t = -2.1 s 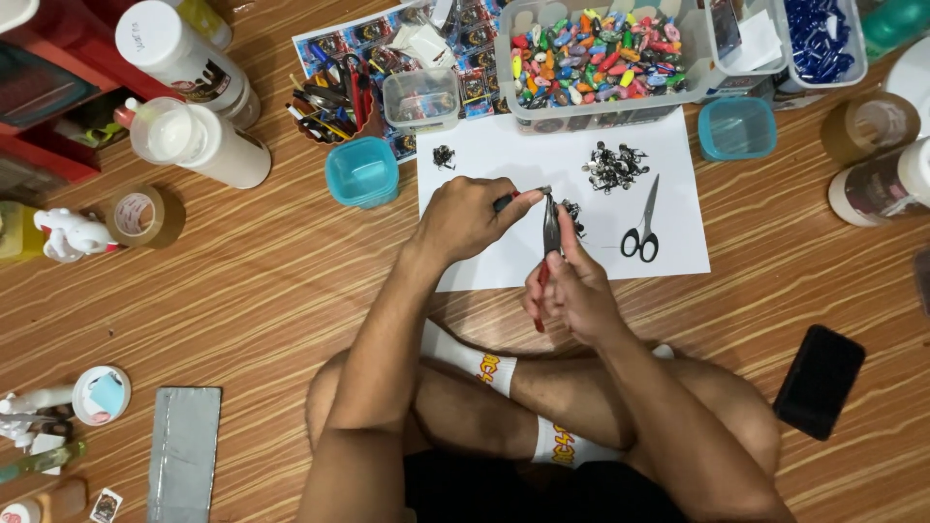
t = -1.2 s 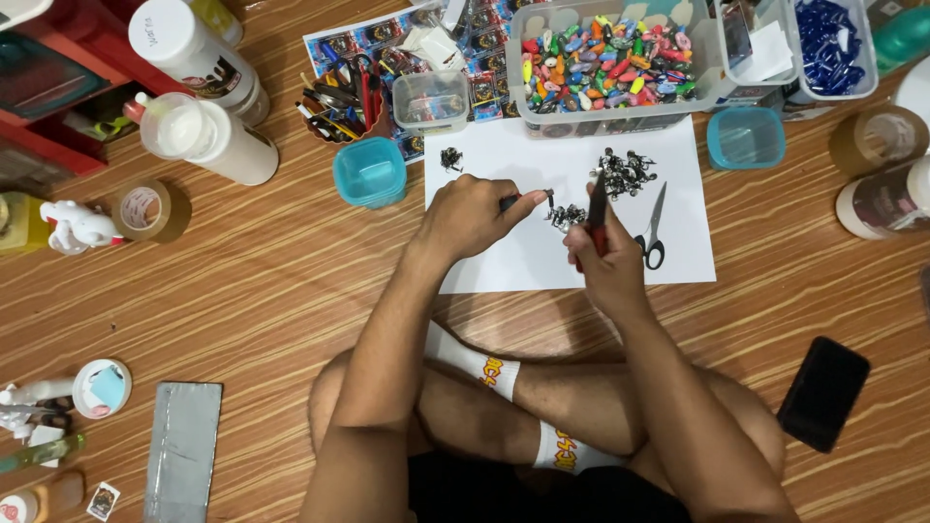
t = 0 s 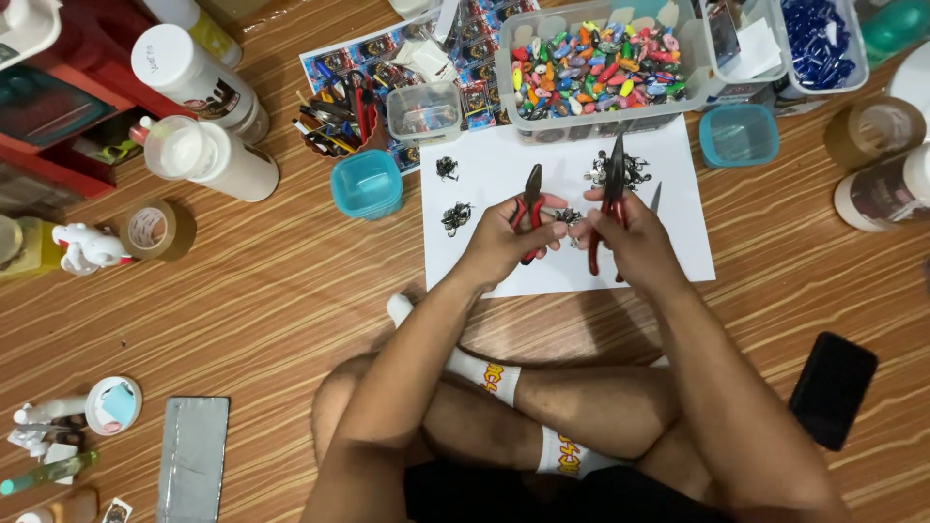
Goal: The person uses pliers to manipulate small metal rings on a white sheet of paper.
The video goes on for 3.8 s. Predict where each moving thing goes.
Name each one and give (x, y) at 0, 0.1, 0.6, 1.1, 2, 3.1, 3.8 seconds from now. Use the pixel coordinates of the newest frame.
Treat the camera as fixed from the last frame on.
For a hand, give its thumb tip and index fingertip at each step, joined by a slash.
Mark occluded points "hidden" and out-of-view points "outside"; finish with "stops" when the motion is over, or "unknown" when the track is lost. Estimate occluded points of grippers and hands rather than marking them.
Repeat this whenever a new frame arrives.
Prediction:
red-handled long-nose pliers: (612, 200) (609, 213) (614, 243) (615, 245) (610, 251) (616, 245) (641, 199)
red and black short pliers: (529, 208) (532, 206) (537, 220) (539, 223) (539, 230) (530, 215) (520, 214)
small metal ring with hook: (568, 222) (560, 219) (562, 219) (565, 221) (563, 229) (584, 249) hidden
left hand: (562, 229)/(559, 206) (561, 226)/(562, 196) (561, 233)/(567, 213) (563, 239)/(570, 219) (557, 244)/(566, 227) (550, 228)/(543, 211) (538, 225)/(533, 222)
right hand: (588, 213)/(584, 197) (596, 230)/(590, 206) (620, 259)/(605, 233) (620, 264)/(602, 238) (613, 266)/(608, 257) (591, 251)/(594, 245) (619, 212)/(626, 204)

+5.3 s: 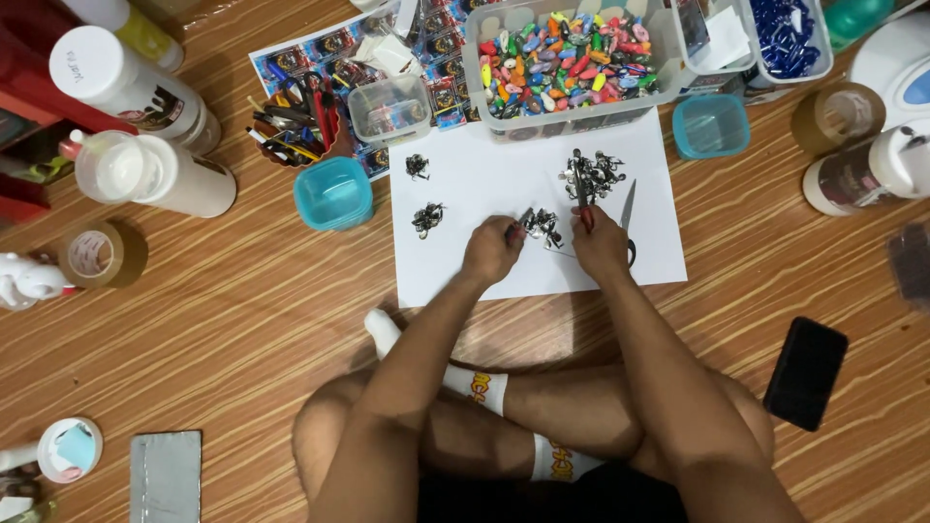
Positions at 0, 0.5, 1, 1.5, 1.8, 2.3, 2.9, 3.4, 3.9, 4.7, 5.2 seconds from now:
red-handled long-nose pliers: (584, 208) (583, 205) (545, 231) (591, 235) (585, 248) (583, 227) (567, 171) (559, 165) (580, 158) (561, 154) (572, 190)
red and black short pliers: (516, 230) (502, 214) (488, 222) (496, 225) (502, 234) (497, 220) (500, 211) (483, 189) (488, 187) (489, 186) (489, 202)
small metal ring with hook: hidden hidden hidden hidden hidden hidden hidden (536, 183) (555, 170) (536, 170) (536, 199)
left hand: (520, 234)/(517, 233) (515, 222)/(512, 223) (514, 235)/(514, 220) (501, 237)/(509, 229) (511, 246)/(513, 243) (510, 228)/(507, 222) (510, 218)/(507, 220) (481, 186)/(485, 177) (485, 188)/(489, 176) (486, 187)/(490, 175) (497, 221)/(496, 186)
right hand: (579, 221)/(574, 217) (572, 220)/(570, 214) (521, 230)/(528, 226) (560, 227)/(562, 231) (552, 235)/(553, 237) (553, 221)/(556, 226) (552, 185)/(550, 193) (546, 177)/(543, 183) (565, 169)/(564, 176) (548, 167)/(546, 173) (549, 205)/(548, 206)

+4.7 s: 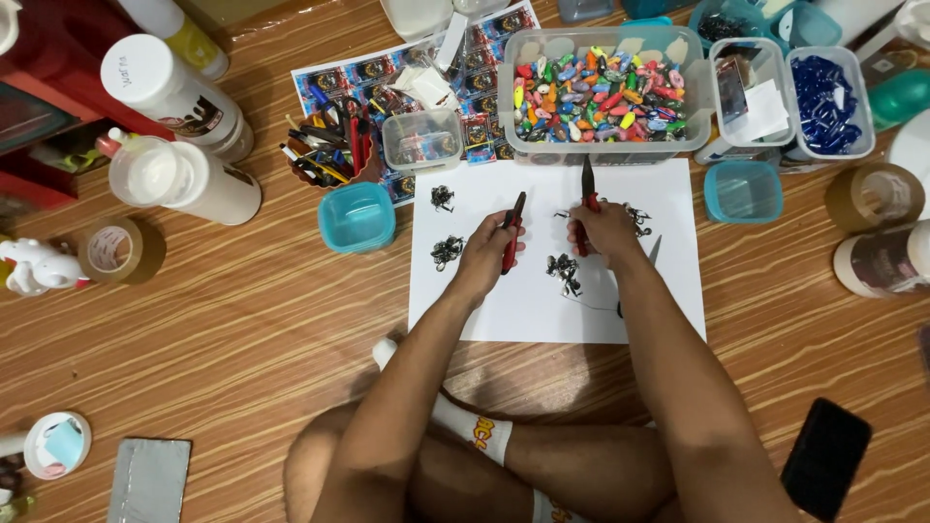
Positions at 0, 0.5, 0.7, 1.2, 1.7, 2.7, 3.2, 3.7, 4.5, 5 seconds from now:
red-handled long-nose pliers: (587, 202) (598, 244) (612, 302) (614, 309) (605, 318) (601, 321) (543, 346) (530, 340) stops
red and black short pliers: (513, 228) (514, 247) (513, 286) (525, 304) (520, 308) (516, 306) (477, 282) (477, 282) (481, 287) (481, 290)
small metal ring with hook: (561, 215) (561, 250) (565, 296) (570, 290) (559, 296) (557, 300) (515, 282) stops
left hand: (511, 229)/(515, 217) (520, 268)/(522, 232) (515, 311)/(525, 279) (531, 314)/(541, 294) (527, 321)/(541, 299) (528, 319)/(514, 316) (492, 286)/(476, 285) (492, 288)/(477, 285) (498, 291)/(481, 291) (503, 293)/(481, 296)
right hand: (573, 214)/(570, 219) (574, 257)/(572, 257) (585, 307)/(584, 305) (584, 301)/(587, 299) (572, 306)/(573, 310) (568, 310)/(571, 308) (542, 356)/(546, 295) (531, 353)/(534, 293) (537, 339)/(537, 289) (539, 339)/(538, 291)

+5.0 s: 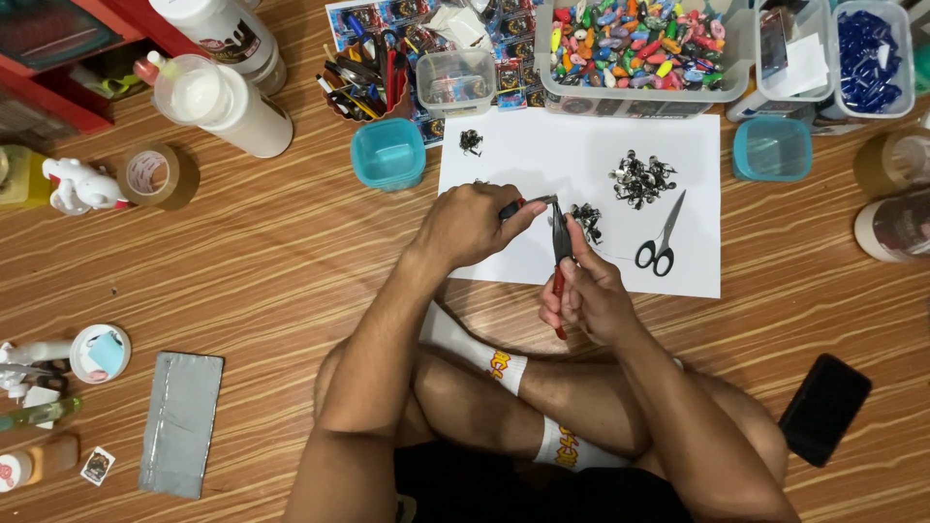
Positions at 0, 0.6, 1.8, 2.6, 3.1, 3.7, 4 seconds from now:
red-handled long-nose pliers: (562, 261) (555, 262) (565, 258) (604, 240) (602, 247) (608, 250) (613, 248)
red and black short pliers: (514, 208) (511, 204) (509, 205) (506, 203) (526, 218) (526, 217) (541, 195)
small metal ring with hook: (555, 202) (551, 200) (550, 202) (547, 206) (563, 222) stops
left hand: (537, 209)/(514, 216) (534, 205)/(513, 214) (531, 208)/(511, 212) (527, 204)/(503, 215) (546, 219)/(520, 232) (546, 219)/(526, 226) (561, 212)/(560, 211)
right hand: (567, 264)/(569, 218) (553, 269)/(569, 212) (569, 266)/(567, 214) (583, 246)/(584, 220) (561, 239)/(570, 234) (572, 237)/(577, 234) (575, 235)/(580, 232)

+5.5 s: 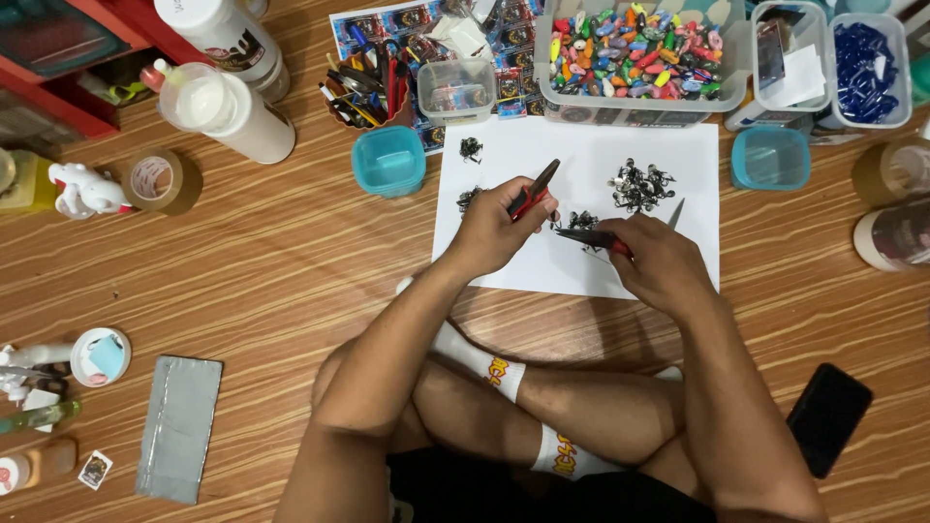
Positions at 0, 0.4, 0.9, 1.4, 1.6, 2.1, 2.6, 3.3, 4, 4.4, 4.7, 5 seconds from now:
red-handled long-nose pliers: (606, 241) (605, 238) (607, 240) (607, 245) (608, 240) (608, 240) (662, 214) (601, 225) (573, 221) (571, 230) (579, 219) (635, 197)
red and black short pliers: (530, 195) (534, 195) (537, 200) (540, 201) (530, 198) (548, 210) (535, 196) (519, 184) (523, 190) (529, 191) (530, 193) (553, 208)
small metal ring with hook: (554, 221) (554, 222) (554, 226) (557, 234) (551, 225) (573, 232) hidden hidden hidden hidden hidden hidden
left hand: (551, 206)/(550, 208) (552, 208)/(554, 208) (558, 213)/(557, 210) (562, 214)/(563, 219) (549, 210)/(550, 207) (565, 218)/(566, 221) (554, 194)/(555, 200) (537, 184)/(544, 186) (542, 190)/(546, 191) (549, 191)/(551, 191) (551, 193)/(553, 195) (567, 227)/(561, 213)
right hand: (621, 252)/(601, 231) (620, 252)/(603, 230) (621, 250)/(609, 239) (625, 241)/(617, 235) (619, 254)/(612, 222) (581, 241)/(585, 241) (637, 213)/(633, 214) (598, 240)/(603, 227) (582, 230)/(580, 215) (582, 236)/(574, 222) (579, 229)/(583, 217) (609, 200)/(610, 201)

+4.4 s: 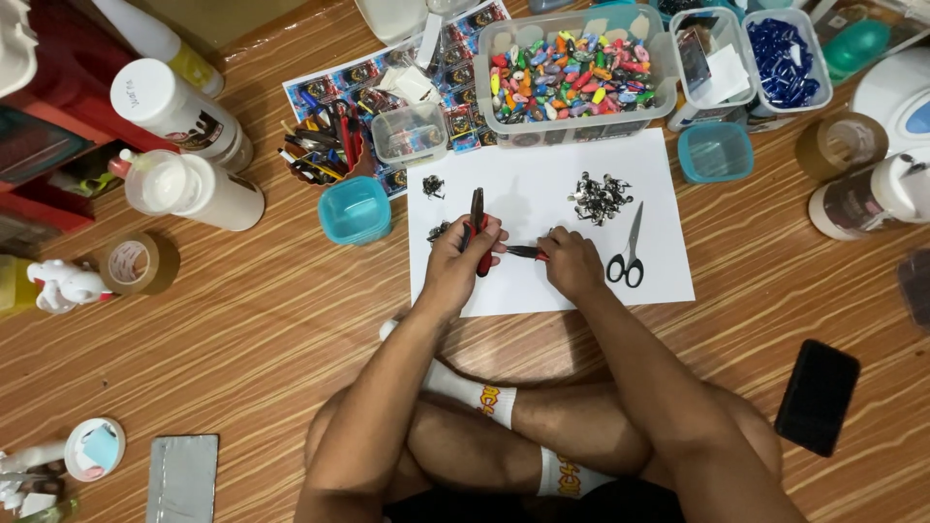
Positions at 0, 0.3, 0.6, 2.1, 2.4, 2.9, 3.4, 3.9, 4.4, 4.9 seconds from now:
red-handled long-nose pliers: (538, 253) (543, 241) (585, 215) (581, 275) (583, 278) (578, 273) (548, 284) (523, 283) stops
red and black short pliers: (477, 228) (478, 230) (507, 238) (502, 255) (502, 255) (501, 252) (479, 232) stops
small metal ring with hook: (504, 247) hidden hidden (542, 243) (541, 243) (541, 243) (514, 232) stops
left hand: (494, 226)/(499, 225) (496, 227)/(500, 228) (523, 254)/(517, 242) (504, 259)/(514, 260) (509, 261)/(510, 268) (512, 260)/(500, 266) (488, 237)/(471, 242) (486, 241)/(469, 247) (488, 231)/(472, 246) (494, 232)/(476, 240)
right hand: (549, 257)/(539, 244) (544, 251)/(546, 239) (561, 221)/(562, 222) (561, 259)/(563, 263) (561, 257)/(563, 260) (557, 255)/(559, 257) (547, 292)/(544, 237) (524, 292)/(526, 238) (529, 284)/(528, 237) (532, 283)/(529, 236)

